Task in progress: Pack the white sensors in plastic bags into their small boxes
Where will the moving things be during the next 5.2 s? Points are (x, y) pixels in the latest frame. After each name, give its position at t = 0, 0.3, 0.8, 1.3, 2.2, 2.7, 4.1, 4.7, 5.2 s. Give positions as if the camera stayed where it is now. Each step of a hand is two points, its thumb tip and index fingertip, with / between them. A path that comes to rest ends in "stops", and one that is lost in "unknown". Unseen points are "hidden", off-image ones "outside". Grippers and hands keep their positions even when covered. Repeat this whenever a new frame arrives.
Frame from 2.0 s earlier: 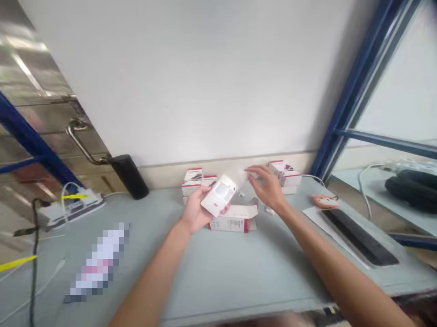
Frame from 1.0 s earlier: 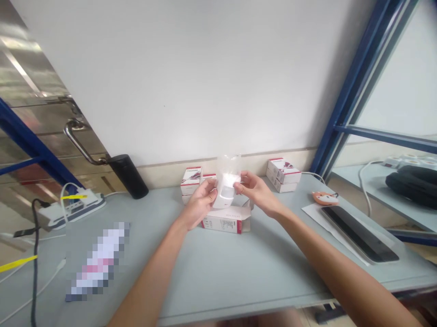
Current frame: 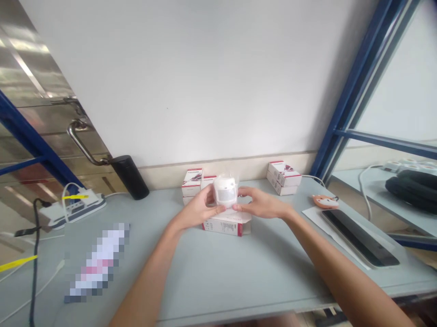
white motion sensor: (225, 193) (226, 196) (218, 179) (217, 179) (217, 181) (218, 182) (227, 193) (224, 179) (254, 158)
clear plastic bag: (226, 186) (226, 192) (217, 178) (216, 178) (217, 180) (217, 181) (227, 194) (223, 179) (254, 159)
small red and white box: (226, 224) (226, 224) (226, 224) (226, 224) (226, 224) (226, 224) (226, 224) (226, 224) (240, 220)
left hand: (226, 209)/(227, 186) (226, 213)/(227, 196) (216, 179)/(221, 175) (212, 178)/(221, 177) (213, 179)/(219, 178) (217, 181)/(222, 178) (214, 184)/(233, 191) (215, 179)/(215, 182) (243, 221)/(237, 188)
right hand: (233, 208)/(229, 203) (233, 211)/(230, 208) (242, 177)/(242, 169) (231, 187)/(230, 184) (232, 188)/(234, 184) (235, 182)/(233, 175) (247, 176)/(247, 183) (249, 177)/(242, 166) (255, 170)/(250, 171)

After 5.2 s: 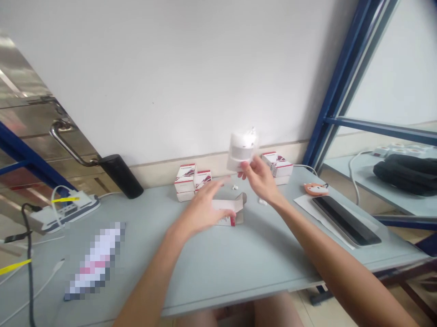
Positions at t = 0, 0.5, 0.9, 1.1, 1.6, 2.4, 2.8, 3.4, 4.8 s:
white motion sensor: (242, 151) (233, 158) (220, 175) (222, 170) (217, 175) hidden hidden hidden hidden
clear plastic bag: (242, 152) (233, 156) (222, 173) (221, 167) (217, 173) hidden hidden hidden hidden
small red and white box: (226, 213) (225, 194) (225, 199) (224, 198) (222, 198) (219, 195) (221, 194) (218, 189) (219, 186)
small white mounting bracket: (263, 201) (263, 201) (263, 201) (263, 201) (263, 201) (263, 201) (263, 201) (225, 179) hidden
small packet of screws: (235, 187) (235, 187) (235, 187) (235, 187) (235, 187) (235, 187) (235, 187) hidden (236, 171)
left hand: (233, 213)/(227, 182) (227, 192)/(209, 167) (226, 193)/(209, 172) (226, 194)/(209, 171) (223, 194)/(199, 168) (217, 190)/(213, 185) (220, 193)/(212, 183) (226, 194)/(216, 190) (217, 192)/(223, 186)
right hand: (243, 163)/(239, 164) (236, 172)/(232, 169) (228, 185)/(224, 176) (230, 181)/(229, 169) (225, 185)/(224, 180) (227, 186)/(223, 185) (247, 184)/(243, 180) (225, 186)/(228, 177) (241, 176)/(237, 175)

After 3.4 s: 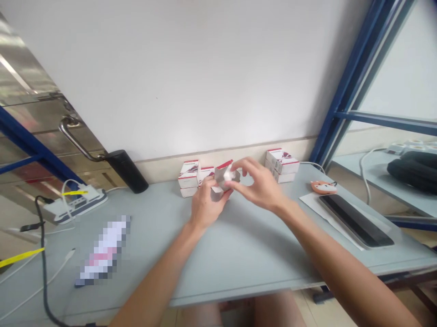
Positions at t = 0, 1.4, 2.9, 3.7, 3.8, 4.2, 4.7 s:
small red and white box: (221, 185) (222, 183) (226, 191) (217, 184) (218, 184) (206, 175) (204, 171)
left hand: (229, 190)/(218, 186) (220, 188)/(226, 182) (222, 186)/(218, 177) (202, 177)/(203, 176) (199, 176)/(200, 174) (179, 177)/(181, 175) unknown
right hand: (227, 182)/(231, 173) (244, 172)/(240, 171) (230, 180)/(234, 177) (225, 199)/(224, 173) (224, 196)/(226, 174) (213, 189)/(207, 176) (222, 176)/(217, 167)

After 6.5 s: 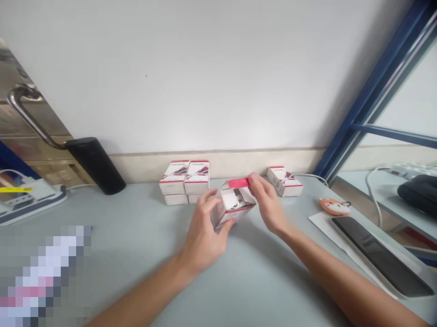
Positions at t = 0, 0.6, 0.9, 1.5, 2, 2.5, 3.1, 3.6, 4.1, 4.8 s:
small red and white box: (233, 203) (235, 211) (227, 210) (219, 198) (219, 200) (218, 199) (216, 198) (215, 206) (216, 201) (245, 170)
small white mounting bracket: hidden (238, 219) (233, 212) (234, 185) (243, 198) stops
small packet of screws: hidden hidden hidden hidden hidden (242, 187) (250, 192) stops
left hand: (226, 218)/(220, 199) (231, 224)/(235, 224) (226, 218)/(230, 215) (219, 209)/(227, 208) (219, 210)/(229, 212) (217, 210)/(229, 211) (217, 209)/(226, 209) (222, 218)/(238, 218) (223, 211)/(237, 204) (239, 186)/(263, 168)
right hand: (249, 177)/(246, 193) (246, 190)/(241, 183) (251, 190)/(242, 189) (242, 187)/(242, 186) (251, 187)/(246, 185) (247, 186)/(244, 185) (252, 184)/(249, 185) (232, 197)/(229, 197) (238, 189)/(237, 190) (297, 169)/(299, 169)

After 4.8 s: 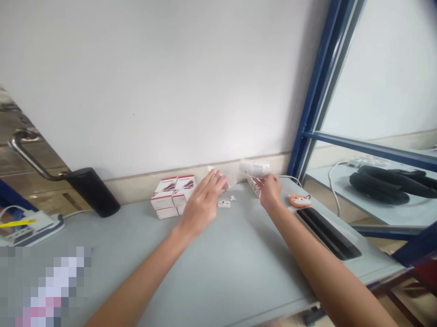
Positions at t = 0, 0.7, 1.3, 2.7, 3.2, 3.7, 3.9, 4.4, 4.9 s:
small red and white box: (216, 183) (211, 192) stops
white motion sensor: (257, 170) (228, 186) (205, 213) (208, 216) (212, 221) (209, 223) (208, 223) (206, 223) (203, 219)
clear plastic bag: (254, 170) (230, 185) (253, 178) hidden hidden hidden hidden hidden hidden
left hand: (215, 196)/(227, 180) (221, 194)/(220, 185) (200, 208)/(209, 205) (203, 211)/(216, 210) (206, 212)/(220, 216) (204, 214)/(217, 220) (203, 215)/(215, 220) (202, 215)/(209, 215) (197, 214)/(205, 210)
right hand: (265, 175)/(267, 174) (243, 179)/(242, 179) (251, 174)/(249, 170) (232, 179)/(231, 190) (260, 164)/(258, 174) (273, 160)/(271, 172) (270, 161)/(269, 169) (269, 160)/(273, 172) (242, 174)/(250, 185)

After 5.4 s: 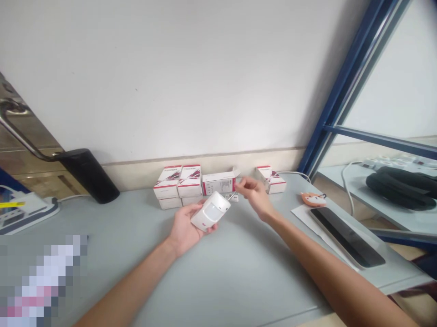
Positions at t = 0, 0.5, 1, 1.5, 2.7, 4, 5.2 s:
white motion sensor: (210, 212) (210, 206) (209, 205) (208, 205) (216, 212) (213, 208) (214, 200)
clear plastic bag: hidden hidden (261, 176) (243, 187) (245, 192) (228, 184) (217, 185)
left hand: (204, 207)/(212, 201) (205, 203)/(211, 197) (201, 201)/(213, 196) (200, 201)/(215, 199) (208, 209)/(221, 196) (213, 208)/(218, 193) (207, 198)/(211, 191)
right hand: (234, 182)/(245, 193) (246, 190)/(245, 181) (265, 163)/(260, 169) (252, 171)/(246, 178) (249, 171)/(242, 177) (229, 193)/(227, 194) (216, 200)/(218, 192)

